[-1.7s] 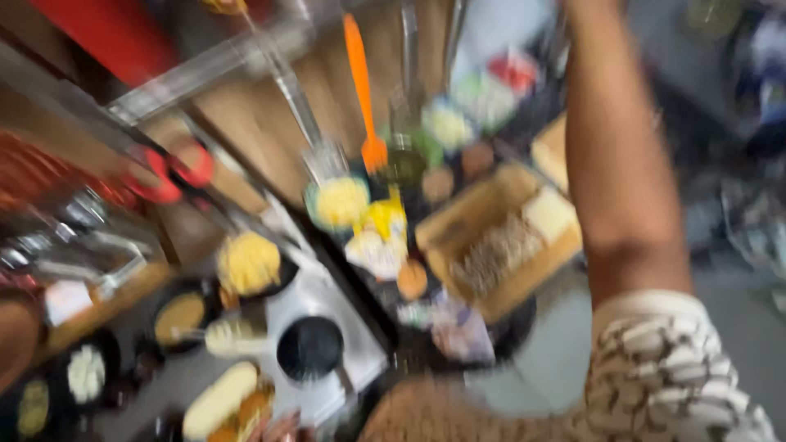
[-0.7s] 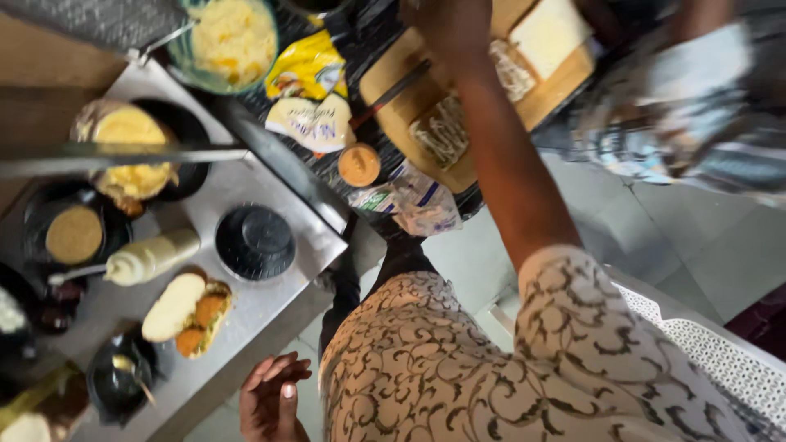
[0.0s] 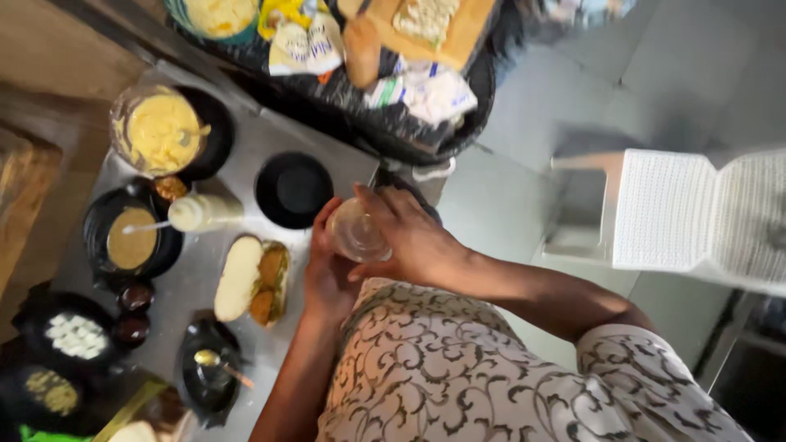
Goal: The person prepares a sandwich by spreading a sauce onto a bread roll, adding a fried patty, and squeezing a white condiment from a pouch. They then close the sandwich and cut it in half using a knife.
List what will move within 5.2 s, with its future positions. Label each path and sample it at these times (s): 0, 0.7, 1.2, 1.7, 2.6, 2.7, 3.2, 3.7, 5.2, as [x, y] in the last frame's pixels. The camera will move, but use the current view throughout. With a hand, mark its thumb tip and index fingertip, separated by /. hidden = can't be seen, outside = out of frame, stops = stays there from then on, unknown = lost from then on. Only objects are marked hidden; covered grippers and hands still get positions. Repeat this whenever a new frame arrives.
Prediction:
clear flip-lid tub of tan spice powder: [357, 230] [325, 389] outside outside outside outside outside outside outside
left hand: [313, 234]/[337, 204] [307, 332]/[319, 306] [266, 380]/[290, 350] [250, 386]/[283, 371] outside/[238, 414] outside/[232, 435] outside outside/[225, 439] outside/[225, 418]
right hand: [358, 283]/[358, 187] [364, 323]/[372, 313] [330, 386]/[356, 390] [287, 426]/[275, 426] [275, 335]/[271, 333] [280, 325]/[276, 323] [280, 321]/[274, 317] [279, 313]/[269, 312] [267, 316]/[258, 323]

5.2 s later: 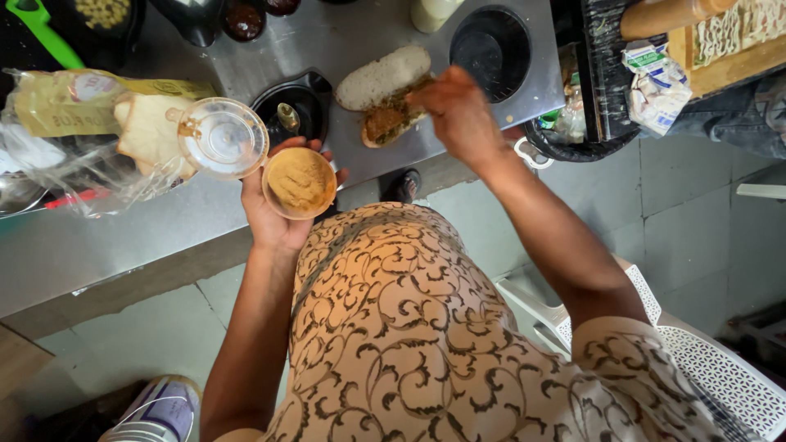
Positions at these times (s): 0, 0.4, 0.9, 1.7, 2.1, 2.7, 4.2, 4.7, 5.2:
clear flip-lid tub of tan spice powder: [300, 182] [360, 156] [369, 139] [307, 161] [350, 154] [328, 153] outside outside outside
left hand: [249, 155]/[301, 142] [312, 125]/[352, 118] [330, 112]/[358, 106] [233, 147]/[296, 128] [281, 127]/[347, 105] [314, 151]/[304, 115] [646, 135]/[631, 25] [512, 88]/[481, 28] [579, 101]/[543, 49]
right hand: [425, 105]/[415, 101] [412, 146]/[397, 140] [403, 134]/[401, 129] [443, 96]/[441, 91] [377, 162]/[363, 153] [400, 162]/[384, 130] [733, 57]/outside unknown

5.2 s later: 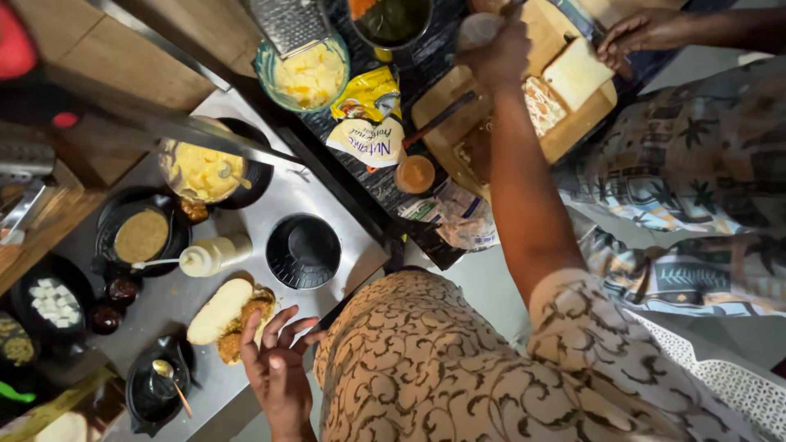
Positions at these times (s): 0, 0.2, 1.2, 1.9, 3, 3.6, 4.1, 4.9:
clear flip-lid tub of tan spice powder: [480, 37] [447, 42] hidden hidden hidden hidden hidden hidden
clear flip-lid tub of red spice powder: [463, 35] [463, 35] hidden outside outside outside outside outside
left hand: [273, 360]/[255, 312] [275, 353]/[256, 311] [246, 377]/[245, 346] [182, 441]/[202, 405] [201, 429]/[239, 406] outside/[198, 421] outside outside
right hand: [456, 54]/[502, 5] [437, 52]/[462, 6] [488, 136]/[521, 92] outside/[266, 426] outside [257, 418]/[249, 417] [264, 398]/[254, 397] [297, 353]/[278, 358]

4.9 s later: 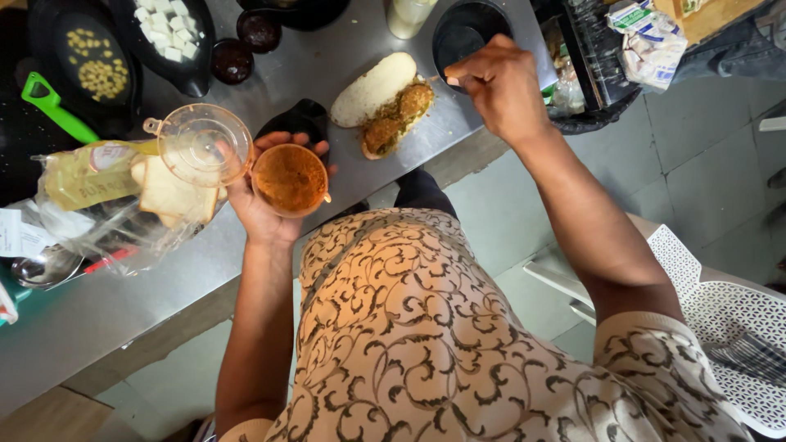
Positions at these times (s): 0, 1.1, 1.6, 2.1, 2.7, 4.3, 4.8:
clear flip-lid tub of red spice powder: [290, 179] [290, 171] [301, 183] [320, 159] [349, 172] hidden hidden
left hand: [222, 156]/[282, 138] [193, 154]/[286, 127] [258, 178]/[284, 131] [299, 153]/[286, 119] [323, 161]/[332, 151] [412, 127]/[389, 107] [398, 121]/[376, 110]
right hand: [467, 77]/[449, 70] [439, 95]/[433, 89] [394, 152]/[362, 128] [400, 153]/[387, 138] [381, 198]/[375, 136] unknown

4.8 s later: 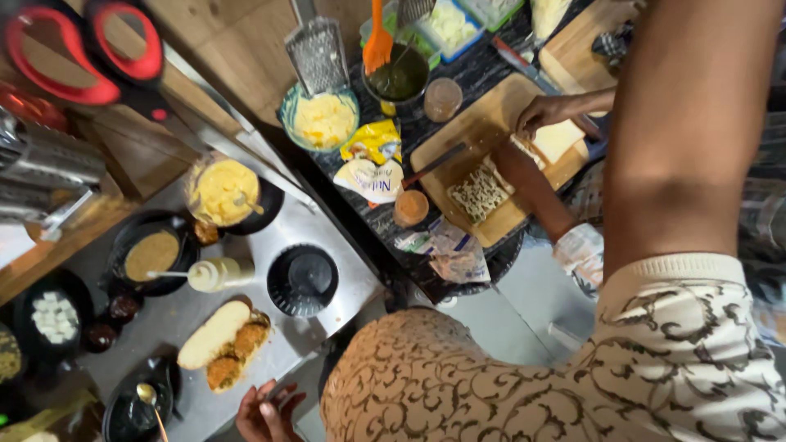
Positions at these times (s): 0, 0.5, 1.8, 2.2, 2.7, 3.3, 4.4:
yellow and white condiment pouch: [371, 162] [371, 162] [371, 162] [371, 162] [371, 162] [371, 162] [349, 157]
orange sauce squeeze bottle: [411, 207] [411, 207] [411, 207] [411, 207] [411, 207] [408, 234] [418, 227]
left hand: [263, 406]/[252, 393] [268, 380]/[257, 367] outside [260, 362]/[237, 367] [252, 320]/[209, 330] [325, 315]/[311, 306] [367, 207]/[359, 175]

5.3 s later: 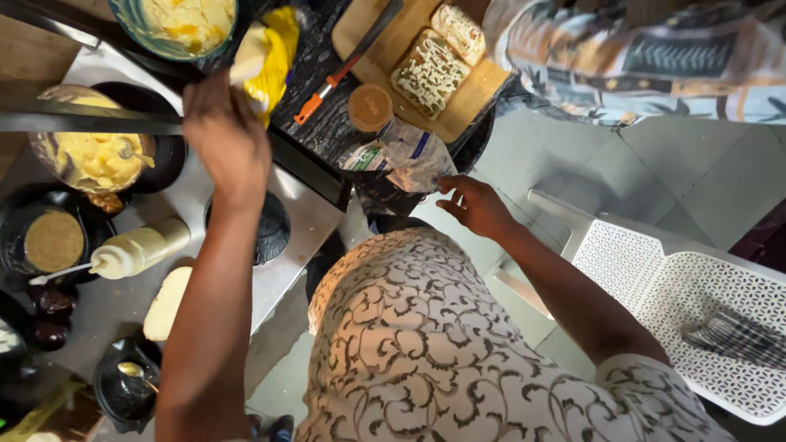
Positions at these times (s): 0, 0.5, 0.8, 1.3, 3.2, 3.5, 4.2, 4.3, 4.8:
yellow and white condiment pouch: [265, 64] [285, 235] [273, 313] [231, 332] [196, 408] [207, 381] [182, 398] [176, 402] [171, 398]
left hand: [234, 87]/[232, 65] [240, 248]/[244, 233] [246, 317]/[252, 305] [248, 327]/[212, 311] outside/[180, 412] [224, 402]/[198, 368] [259, 407]/[229, 369] [248, 408]/[234, 377] [232, 409]/[221, 379]
right hand: [439, 204]/[441, 184] [371, 255]/[349, 169] [332, 306]/[278, 245] [296, 329]/[264, 300] unknown

